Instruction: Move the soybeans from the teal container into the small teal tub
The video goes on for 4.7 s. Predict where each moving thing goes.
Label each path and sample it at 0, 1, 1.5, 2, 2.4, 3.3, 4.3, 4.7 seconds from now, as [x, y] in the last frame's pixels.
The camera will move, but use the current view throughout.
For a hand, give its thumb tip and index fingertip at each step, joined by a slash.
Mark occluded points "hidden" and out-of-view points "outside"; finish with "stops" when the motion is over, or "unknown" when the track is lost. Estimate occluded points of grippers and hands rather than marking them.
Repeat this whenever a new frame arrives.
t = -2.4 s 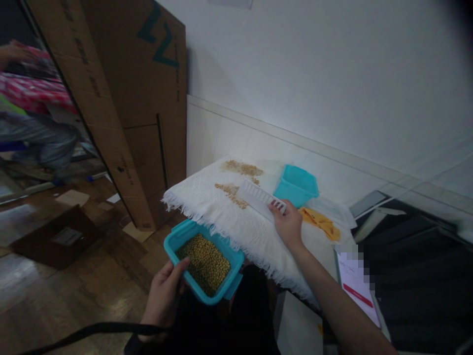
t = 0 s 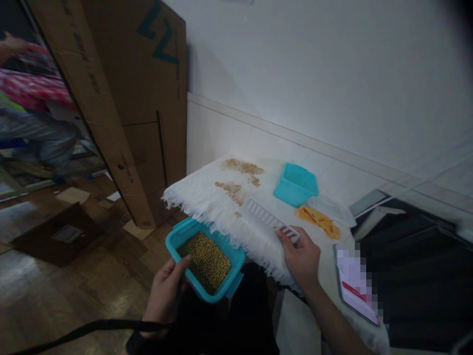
white slotted plastic scraper: [268, 223] [262, 221] [249, 235] [265, 211] [264, 212] [258, 219] [263, 209] [265, 209]
right hand: [280, 231]/[281, 230] [274, 230]/[276, 229] [264, 241]/[262, 237] [277, 218]/[278, 216] [276, 219]/[278, 217] [271, 225]/[272, 222] [274, 216]/[276, 214] [275, 216]/[277, 213]

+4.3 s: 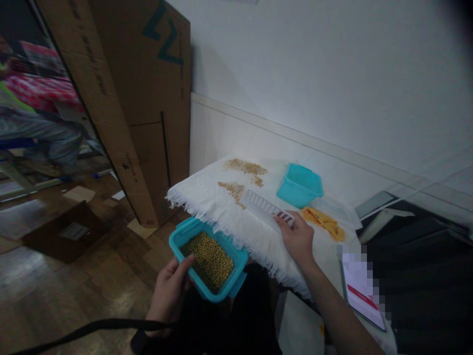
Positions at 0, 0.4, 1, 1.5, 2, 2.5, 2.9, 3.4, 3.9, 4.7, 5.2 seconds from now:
white slotted plastic scraper: [266, 210] [268, 209] [262, 216] [264, 221] [256, 238] [258, 205] [257, 206] [258, 208] [257, 211] [257, 217] [249, 221]
right hand: [277, 217]/[279, 214] [278, 217]/[281, 214] [274, 222]/[276, 221] [277, 228]/[279, 226] [271, 241]/[270, 239] [270, 209]/[271, 209] [270, 210]/[272, 209] [270, 213]/[273, 212] [269, 215]/[272, 213] [269, 223]/[272, 221] [263, 226]/[265, 223]

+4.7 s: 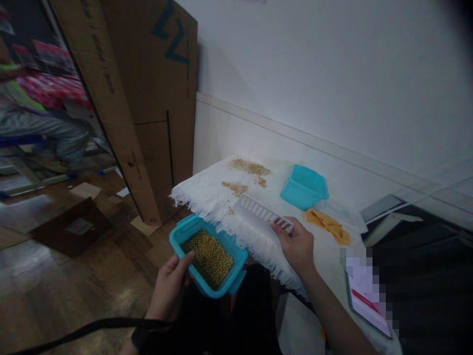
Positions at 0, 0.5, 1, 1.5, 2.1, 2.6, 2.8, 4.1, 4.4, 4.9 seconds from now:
teal container of soybeans: [208, 256] [205, 255] [204, 254] [203, 253] [204, 253] [203, 253] [203, 254] [198, 251] stops
white slotted plastic scraper: [261, 217] [254, 221] [261, 202] [255, 197] [252, 195] [248, 192] [245, 196] [244, 201] [243, 201] [236, 217]
left hand: [194, 253]/[195, 260] [190, 252]/[190, 262] [190, 250]/[189, 262] [189, 251]/[190, 259] [189, 250]/[189, 260] [189, 250]/[188, 260] [188, 250]/[188, 260] [184, 250]/[186, 252] stops
right hand: [273, 224]/[276, 222] [268, 227]/[269, 224] [273, 210]/[275, 208] [267, 204]/[268, 203] [263, 201]/[264, 199] [258, 196]/[258, 195] [255, 198]/[256, 197] [256, 205]/[257, 203] [255, 207]/[257, 205] [249, 222]/[250, 218]

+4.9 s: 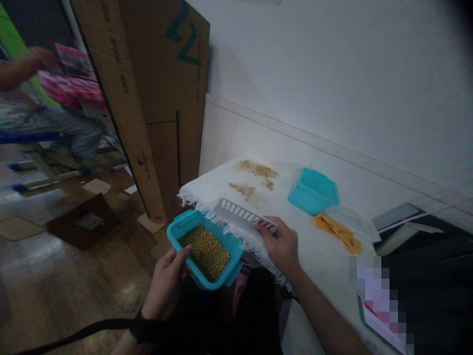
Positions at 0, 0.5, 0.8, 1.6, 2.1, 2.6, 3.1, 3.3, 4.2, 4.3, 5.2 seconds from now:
teal container of soybeans: [205, 250] [199, 246] [200, 247] [205, 250] [207, 251] [208, 253] [209, 254] [211, 255] [214, 257] stops
white slotted plastic scraper: [244, 220] [237, 211] [249, 215] [264, 191] [262, 197] [261, 198] [262, 206] [264, 213] [272, 226] stops
left hand: [191, 247]/[193, 254] [185, 246]/[188, 248] [186, 246]/[187, 252] [192, 247]/[192, 254] [196, 249]/[194, 254] [195, 249]/[193, 257] [195, 249]/[196, 256] [197, 249]/[195, 261] [200, 252]/[200, 261] stops
right hand: [258, 225]/[259, 221] [249, 212]/[249, 209] [265, 217]/[264, 213] [274, 192]/[274, 191] [272, 200]/[271, 198] [271, 203]/[270, 200] [274, 212]/[273, 208] [276, 219]/[275, 214] [286, 234]/[285, 230] stops

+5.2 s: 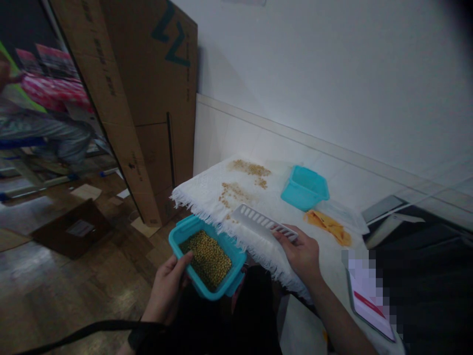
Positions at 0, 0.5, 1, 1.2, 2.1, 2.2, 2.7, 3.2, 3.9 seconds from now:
white slotted plastic scraper: [262, 227] [256, 230] [251, 207] [249, 207] [249, 209] [248, 211] [253, 215] [252, 217] [253, 219]
right hand: [276, 233]/[276, 229] [271, 235]/[270, 232] [265, 216]/[265, 212] [262, 214]/[261, 210] [261, 215]/[261, 212] [261, 216]/[260, 213] [264, 220]/[264, 216] [265, 222]/[265, 219] [266, 225]/[267, 221]

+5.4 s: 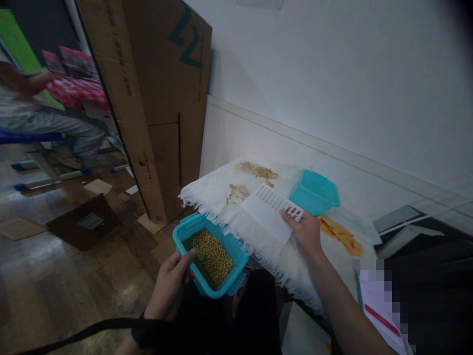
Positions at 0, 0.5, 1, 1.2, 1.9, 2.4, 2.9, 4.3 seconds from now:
teal container of soybeans: [210, 255] [208, 254] [205, 252] [204, 251] [200, 246] stops
white slotted plastic scraper: [271, 212] [253, 198] [247, 198] [249, 197] [246, 201] [241, 203] [240, 204] [227, 216]
left hand: [195, 252]/[194, 264] [192, 250]/[193, 258] [189, 248]/[189, 258] [189, 248]/[190, 257] [186, 243]/[188, 248] [185, 240]/[187, 243] stops
right hand: [283, 213]/[285, 209] [264, 199]/[266, 202] [258, 200]/[259, 201] [260, 200]/[261, 201] [257, 203]/[258, 203] [251, 204]/[253, 204] [251, 205]/[253, 206] [241, 221]/[240, 219]

